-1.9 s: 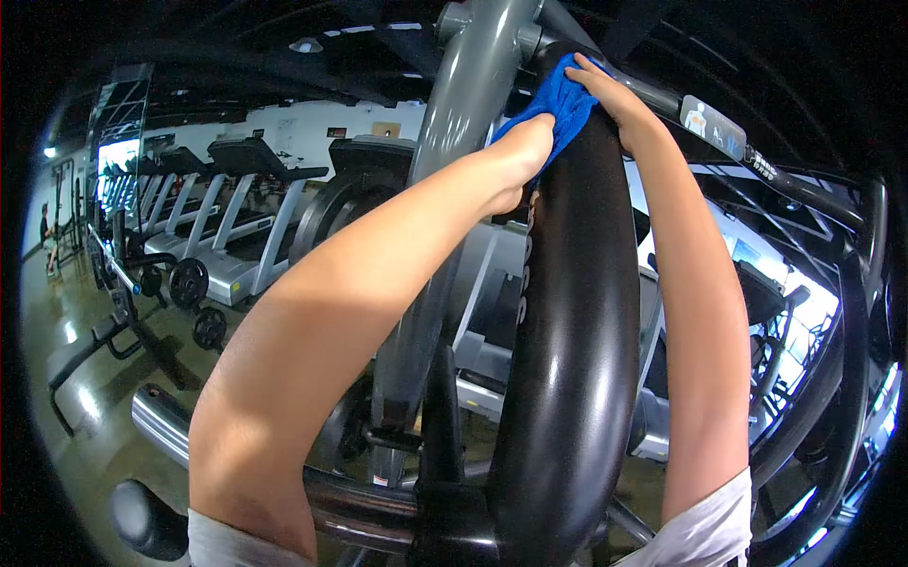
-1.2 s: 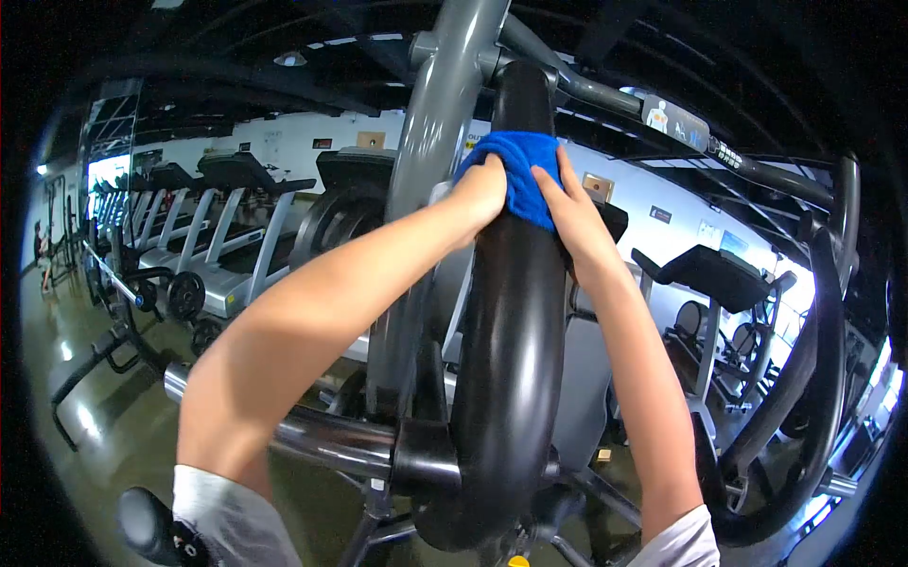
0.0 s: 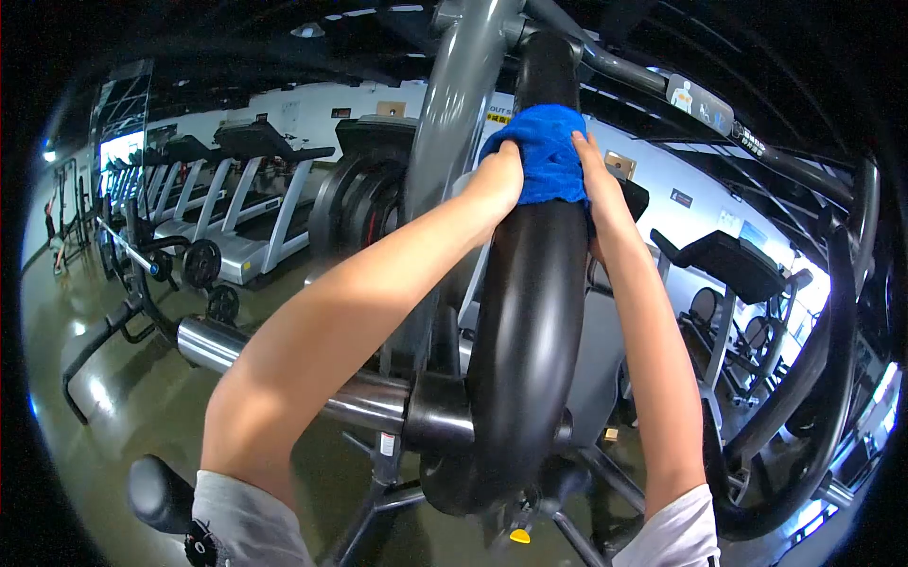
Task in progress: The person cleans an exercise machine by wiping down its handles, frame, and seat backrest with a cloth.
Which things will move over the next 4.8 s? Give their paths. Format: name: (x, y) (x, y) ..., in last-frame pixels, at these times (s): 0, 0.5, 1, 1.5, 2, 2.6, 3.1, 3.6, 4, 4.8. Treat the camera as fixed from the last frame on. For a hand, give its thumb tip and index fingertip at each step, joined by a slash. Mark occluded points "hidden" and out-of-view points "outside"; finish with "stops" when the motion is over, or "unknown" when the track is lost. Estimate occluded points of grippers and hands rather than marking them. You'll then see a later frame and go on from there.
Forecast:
blue cleaning cloth: (548, 153) (542, 309) (481, 417) (313, 379) (312, 372) (212, 363) (244, 378) (438, 427) (461, 503) (478, 499)
left hand: (510, 139)/(530, 162) (545, 353)/(503, 316) (416, 467)/(405, 441) (304, 419)/(263, 335) (288, 407)/(264, 334) (218, 387)/(173, 325) (239, 397)/(220, 335) (420, 466)/(431, 409) (460, 530)/(447, 465) (481, 536)/(476, 484)
right hand: (579, 133)/(584, 135) (580, 298)/(589, 266) (471, 495)/(478, 436) (342, 427)/(363, 362) (346, 413)/(333, 346) (242, 378)/(225, 317) (297, 381)/(279, 327) (468, 466)/(474, 415) (491, 525)/(544, 483) (496, 517)/(504, 483)

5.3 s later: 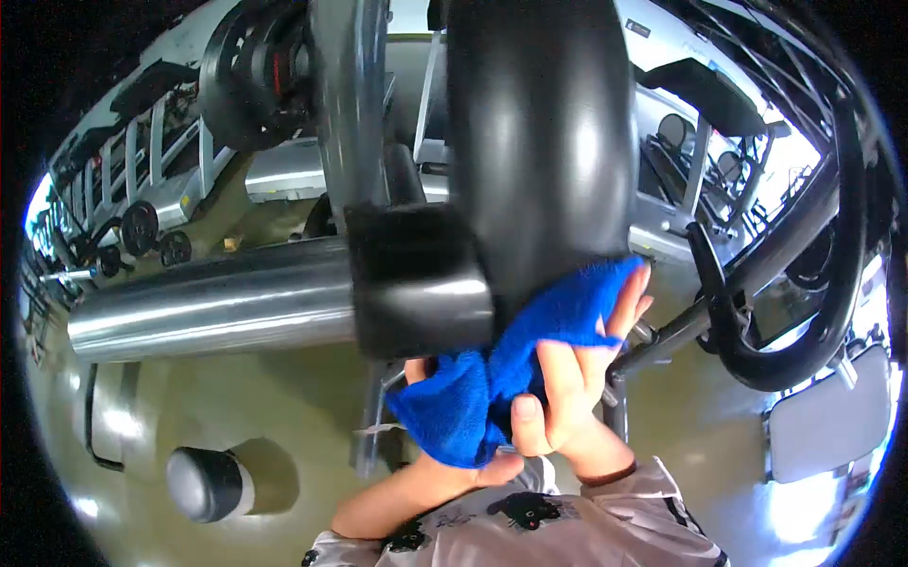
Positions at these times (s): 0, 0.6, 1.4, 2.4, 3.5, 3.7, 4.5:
blue cleaning cloth: (497, 371) (525, 424) (488, 359) (491, 361) (456, 351) (442, 352) (454, 329)
right hand: (513, 400)/(517, 322) (500, 351)/(507, 295) (495, 363)/(479, 331) (499, 396)/(484, 327) (495, 368)/(443, 344) (490, 363)/(444, 338) (465, 315)/(430, 283)

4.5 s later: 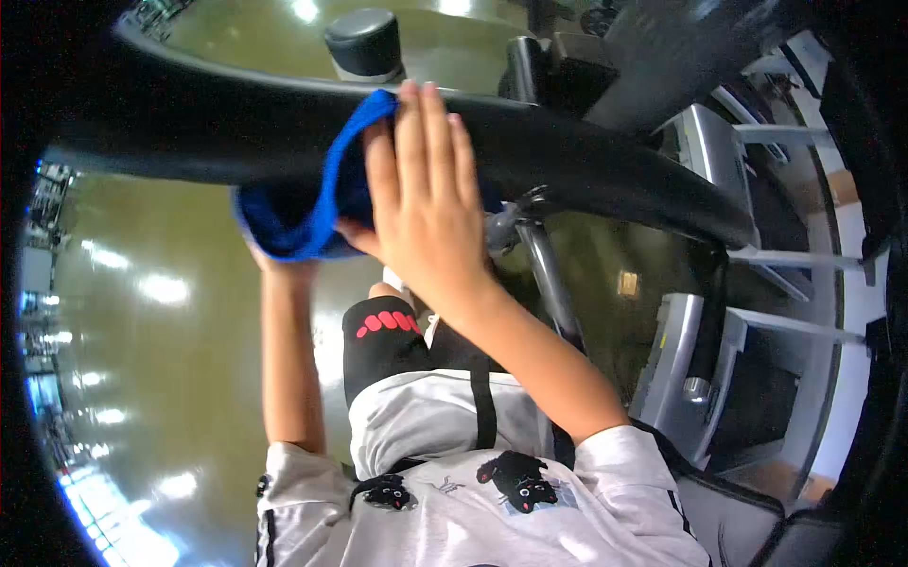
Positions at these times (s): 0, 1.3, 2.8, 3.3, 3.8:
blue cleaning cloth: (324, 198) (335, 250) (606, 147) (673, 178) (665, 174)
left hand: (241, 204)/(276, 158) (267, 309)/(281, 257) (601, 224)/(626, 156) (708, 235)/(705, 193) (737, 215)/(710, 193)
right hand: (345, 223)/(380, 122) (380, 136)/(408, 90) (619, 205)/(631, 160) (722, 208)/(721, 193) (726, 185)/(722, 187)

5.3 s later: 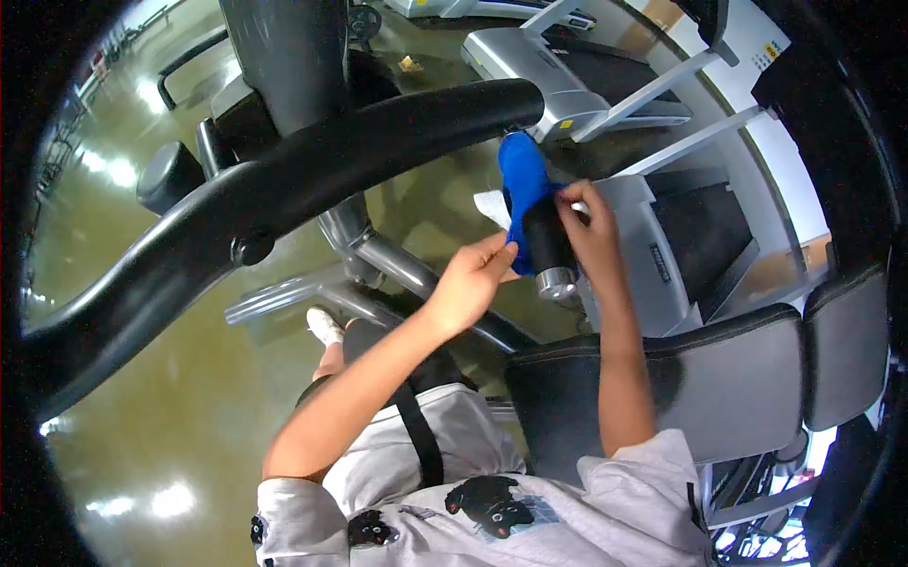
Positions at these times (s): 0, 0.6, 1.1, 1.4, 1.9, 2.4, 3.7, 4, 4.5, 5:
blue cleaning cloth: (522, 184) (542, 235) (517, 182) (503, 157) (517, 237) (542, 323) (447, 276) (430, 190) (411, 169) (326, 252)
left hand: (514, 246)/(524, 242) (531, 243)/(514, 247) (525, 183)/(506, 198) (506, 151)/(490, 165) (510, 267)/(525, 258) (522, 408)/(524, 408) (382, 300)/(372, 277) (369, 248)/(356, 232) (345, 257)/(334, 249) (281, 248)/(313, 222)
right hand: (556, 204)/(560, 197) (587, 268)/(601, 235) (529, 216)/(540, 171) (516, 161)/(515, 139) (538, 197)/(522, 179) (575, 309)/(567, 284) (509, 257)/(476, 272) (488, 165)/(446, 148) (439, 142)/(419, 140) (340, 252)/(334, 256)

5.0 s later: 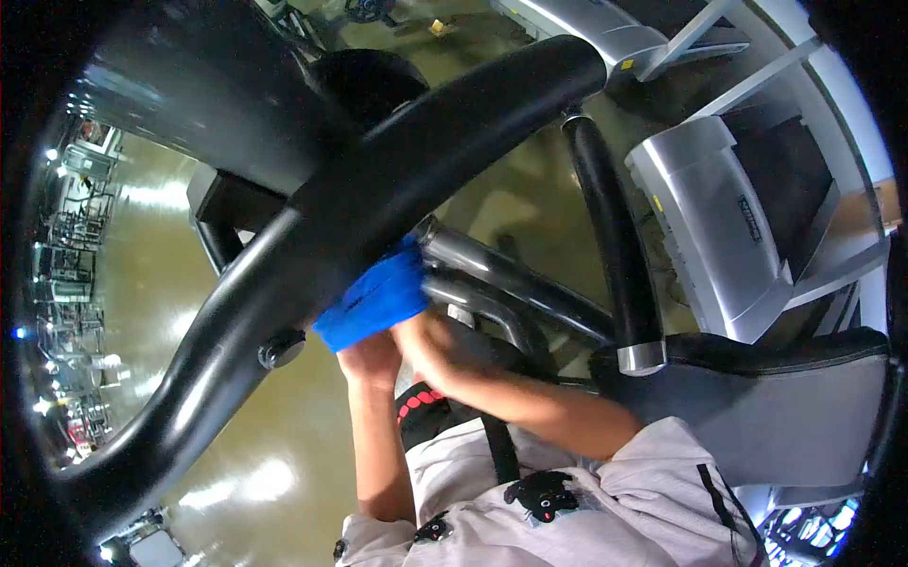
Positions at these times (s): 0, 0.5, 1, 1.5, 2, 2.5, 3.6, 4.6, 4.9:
blue cleaning cloth: (376, 298) (490, 187) (536, 141) (589, 69) (579, 53) (584, 71) (470, 220) (279, 455) (327, 418)
left hand: (326, 302)/(355, 262) (350, 200)/(383, 159) (395, 171)/(428, 142) (415, 160)/(448, 129) (467, 119)/(497, 98) (445, 153)/(496, 129) (336, 241)/(371, 199) (224, 497)/(219, 446) (283, 468)/(244, 419)
right hand: (389, 306)/(387, 297) (546, 122)/(512, 96) (567, 71)/(528, 49) (592, 51)/(544, 38) (592, 114)/(567, 93) (557, 31)/(551, 19) (529, 122)/(525, 107) (408, 342)/(334, 289) (540, 284)/(454, 261)

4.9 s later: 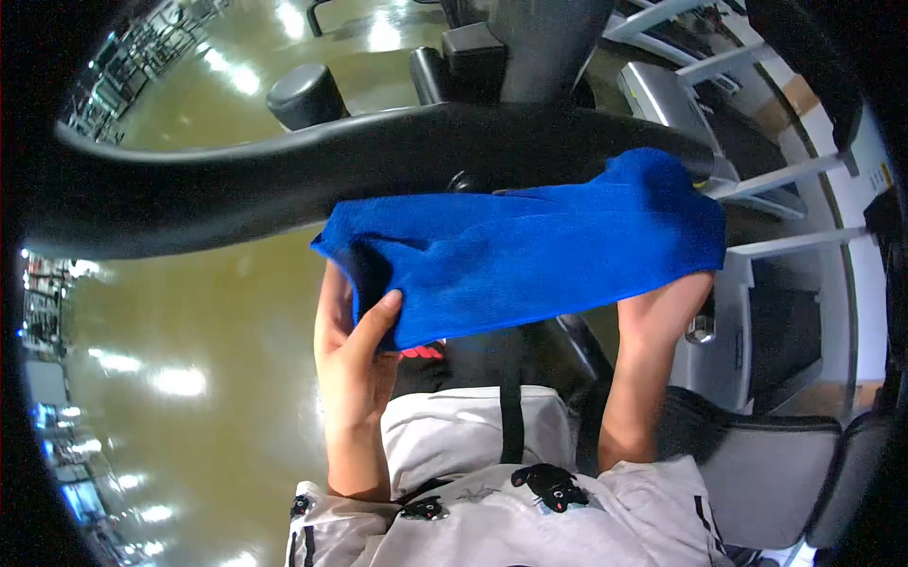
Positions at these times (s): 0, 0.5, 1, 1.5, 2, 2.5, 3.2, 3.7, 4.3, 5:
blue cleaning cloth: (522, 252) (399, 194) (335, 351) (295, 517) outside outside outside outside outside outside
left hand: (393, 295)/(361, 232) (279, 272)/(292, 246) (314, 392)/(315, 362) (323, 562)/(309, 548) outside outside outside outside (423, 555)/(417, 548) outside
right hand: (701, 233)/(674, 199) (480, 152)/(468, 103) (262, 279)/(239, 191) (219, 492)/(233, 498) outside outside outside outside outside outside

